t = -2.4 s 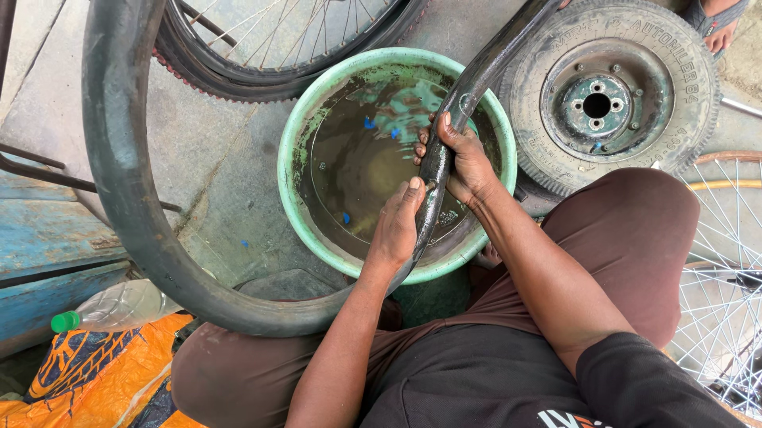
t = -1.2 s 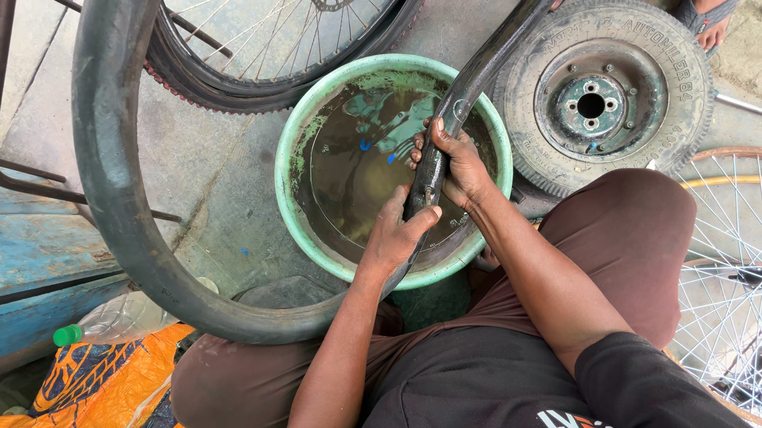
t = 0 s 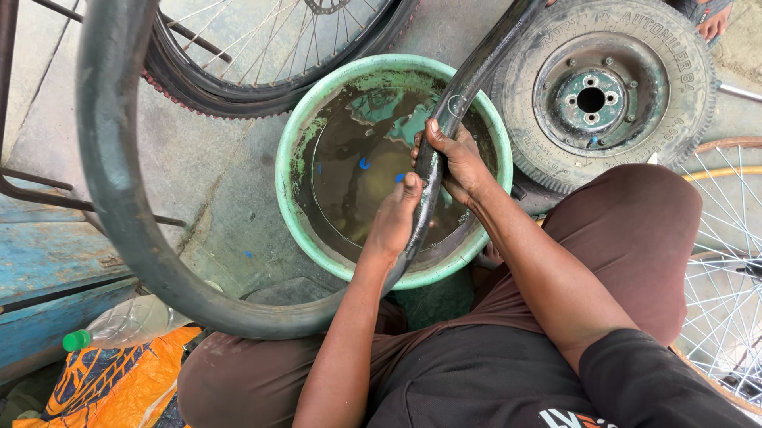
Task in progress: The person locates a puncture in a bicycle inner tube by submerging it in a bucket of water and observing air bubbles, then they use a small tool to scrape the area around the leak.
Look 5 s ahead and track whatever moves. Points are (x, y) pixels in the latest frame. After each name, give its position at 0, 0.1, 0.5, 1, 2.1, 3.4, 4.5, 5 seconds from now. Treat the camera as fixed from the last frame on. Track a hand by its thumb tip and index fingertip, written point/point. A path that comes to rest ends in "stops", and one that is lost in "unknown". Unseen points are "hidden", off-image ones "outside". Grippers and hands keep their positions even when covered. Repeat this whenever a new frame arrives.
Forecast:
black bicycle inner tube: (179, 285) (161, 290) (336, 242) (361, 218) (369, 224) (366, 221) (365, 237) (343, 256)
left hand: (409, 177)/(426, 193) (418, 178)/(402, 172) (280, 195)/(208, 179) (288, 200)/(248, 181) (329, 201)/(264, 171) (324, 193)/(265, 162) outside (242, 42)/(226, 5)
right hand: (431, 124)/(430, 128) (427, 125)/(431, 125) (428, 128)/(440, 123) (496, 108)/(535, 90) (437, 174)/(492, 126) (436, 175)/(493, 124) (392, 261)/(394, 204) (396, 189)/(407, 179)

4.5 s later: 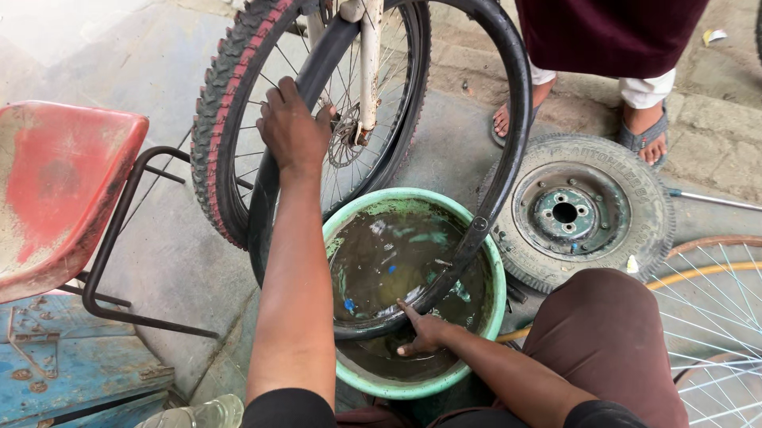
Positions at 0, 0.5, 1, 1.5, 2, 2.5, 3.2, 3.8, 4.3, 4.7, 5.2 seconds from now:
black bicycle inner tube: (375, 328) (355, 346) (347, 380) (367, 328) (371, 312) (374, 311) (378, 308) (309, 325) (297, 316) (289, 323) (336, 342)
left hand: (332, 111)/(294, 88) (281, 184)/(273, 164) (260, 328)/(210, 300) (356, 348)/(340, 329) (357, 327)/(341, 314) (364, 321)/(348, 311) (359, 316)/(350, 310) (368, 320)/(354, 304) (365, 328)/(354, 313) (360, 255)/(338, 228) (269, 143)/(250, 109)
right hand: (403, 354)/(402, 298) (401, 283)/(411, 274) (467, 214)/(469, 211) (454, 211)/(467, 201) (429, 273)/(446, 216) (430, 268)/(446, 221) (428, 268)/(444, 226) (432, 267)/(450, 227) (433, 296)/(442, 262) (412, 345)/(408, 293) (402, 323)/(414, 294)

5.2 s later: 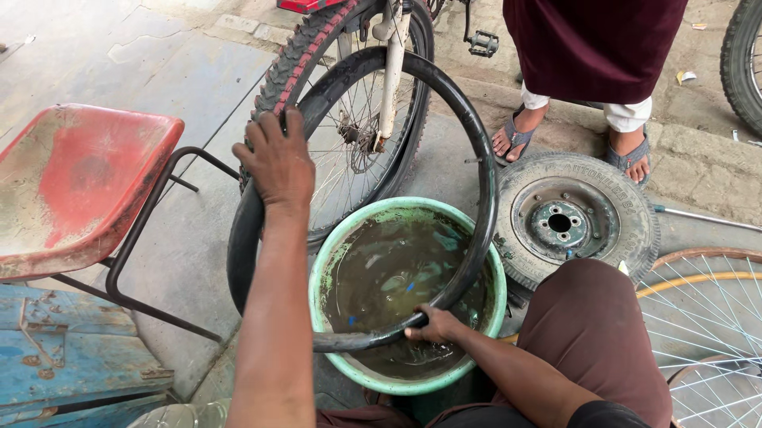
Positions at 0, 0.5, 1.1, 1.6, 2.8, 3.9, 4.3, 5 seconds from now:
black bicycle inner tube: (345, 342) (316, 363) (366, 335) (384, 317) (305, 359) (343, 345) (322, 384) (381, 330)
left hand: (302, 145)/(291, 113) (209, 281)/(139, 262) (346, 345)/(327, 322) (368, 333)/(352, 333) (366, 331)/(365, 336) (285, 166)/(260, 136) (190, 288)/(133, 285) (359, 374)/(349, 339)
right hand: (406, 333)/(418, 306) (436, 239)/(446, 235) (425, 271)/(424, 251) (432, 270)/(437, 238) (432, 264)/(431, 246) (400, 324)/(412, 304) (408, 285)/(417, 276) (440, 256)/(446, 235)

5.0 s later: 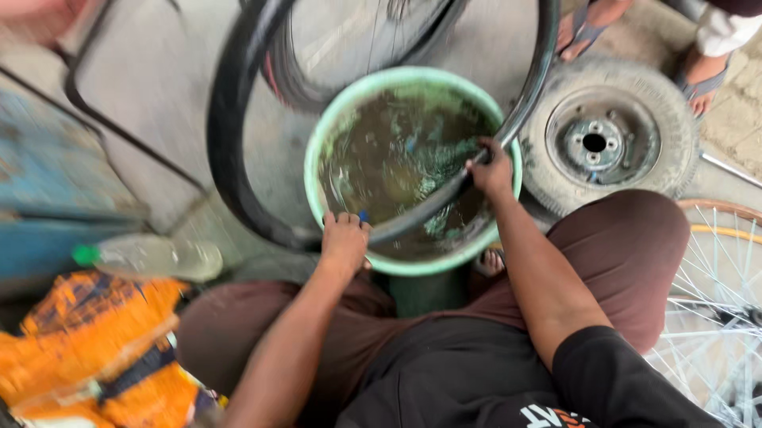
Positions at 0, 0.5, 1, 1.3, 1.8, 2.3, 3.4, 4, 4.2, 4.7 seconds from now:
black bicycle inner tube: (393, 227) (396, 219) (391, 216) (395, 217) (311, 240) (308, 239) (365, 227) (317, 267) (322, 248) (327, 231)
left hand: (366, 264)/(361, 229) (369, 237)/(359, 228) (369, 227)/(363, 225) (368, 226)/(362, 224) (368, 224)/(363, 223) (368, 225)/(364, 226) outside (189, 136)/(126, 129) (200, 124)/(134, 119) (201, 121)/(138, 116)
right hand: (470, 165)/(484, 144) (461, 181)/(475, 152) (455, 176)/(471, 154) (456, 174)/(472, 152) (455, 175)/(470, 152) (455, 173)/(471, 151) (415, 229)/(425, 202) (436, 178)/(449, 161) (415, 217)/(424, 186) (424, 175)/(431, 150)

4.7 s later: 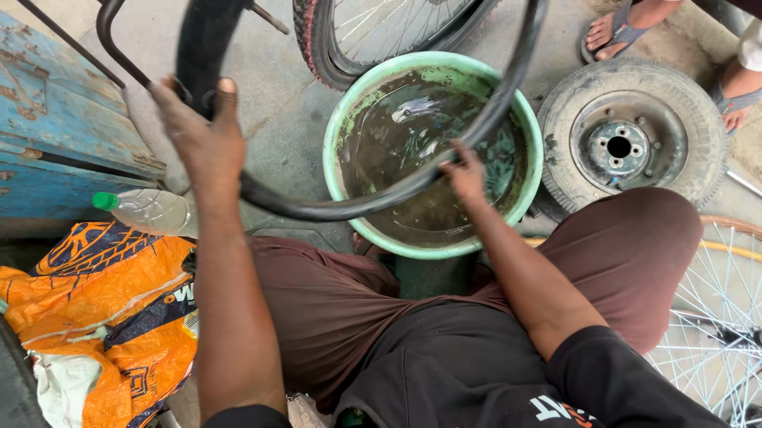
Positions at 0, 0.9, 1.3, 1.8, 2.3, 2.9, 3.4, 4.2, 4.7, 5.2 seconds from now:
black bicycle inner tube: (345, 210) (379, 191) (385, 181) (380, 184) (384, 184) (385, 190) (389, 210) (404, 16) (447, 115) (457, 152)
left hand: (233, 82)/(167, 71) (286, 117)/(240, 83) (310, 137)/(255, 97) (316, 137)/(289, 100) (323, 132)/(297, 101) (331, 142)/(301, 109) (355, 117)/(284, 73) (387, 125)/(358, 106) (471, 236)/(456, 221) (484, 263)/(474, 252)
right hand: (444, 163)/(453, 138) (460, 178)/(509, 120) (461, 172)/(507, 115) (468, 162)/(502, 122) (475, 162)/(503, 122) (463, 169)/(507, 119) (469, 179)/(516, 134) (441, 225)/(446, 187) (486, 213)/(489, 184) (496, 228)/(496, 182)

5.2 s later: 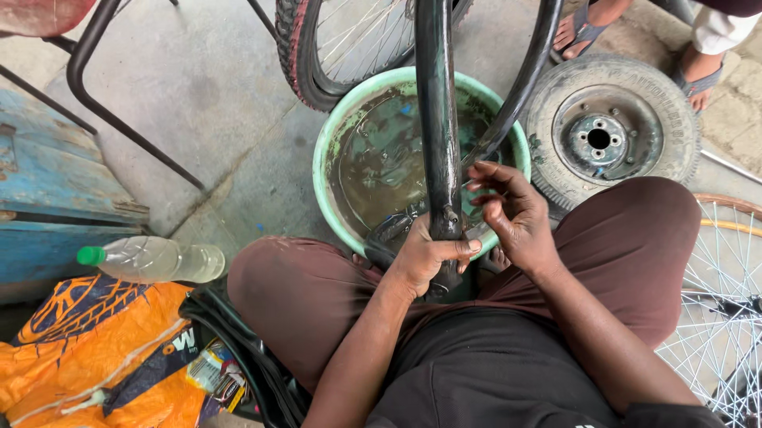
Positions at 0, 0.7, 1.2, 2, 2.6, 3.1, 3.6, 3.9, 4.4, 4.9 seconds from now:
black bicycle inner tube: (439, 143) (429, 147) (421, 141) (419, 139) (419, 137) (418, 135) (422, 137) (422, 135) (426, 135) (429, 136)
small thin metal pin: hidden hidden hidden hidden (439, 179) (441, 178) (444, 182) (441, 180) (448, 183) (452, 188)
left hand: (479, 246)/(468, 236) (476, 235)/(461, 221) (471, 229)/(456, 222) (469, 228)/(458, 220) (470, 228)/(457, 220) (468, 228)/(456, 224) (469, 233)/(460, 231) (467, 231)/(458, 232) (473, 232)/(467, 235) (477, 234)/(465, 236)
right hand: (487, 207)/(480, 166) (451, 199)/(461, 145) (438, 166)/(447, 148) (438, 155)/(443, 152) (440, 154)/(442, 155) (444, 155)/(444, 158) (446, 157)/(448, 164) (443, 155)/(446, 164) (449, 158)/(452, 167) (454, 165)/(455, 171)

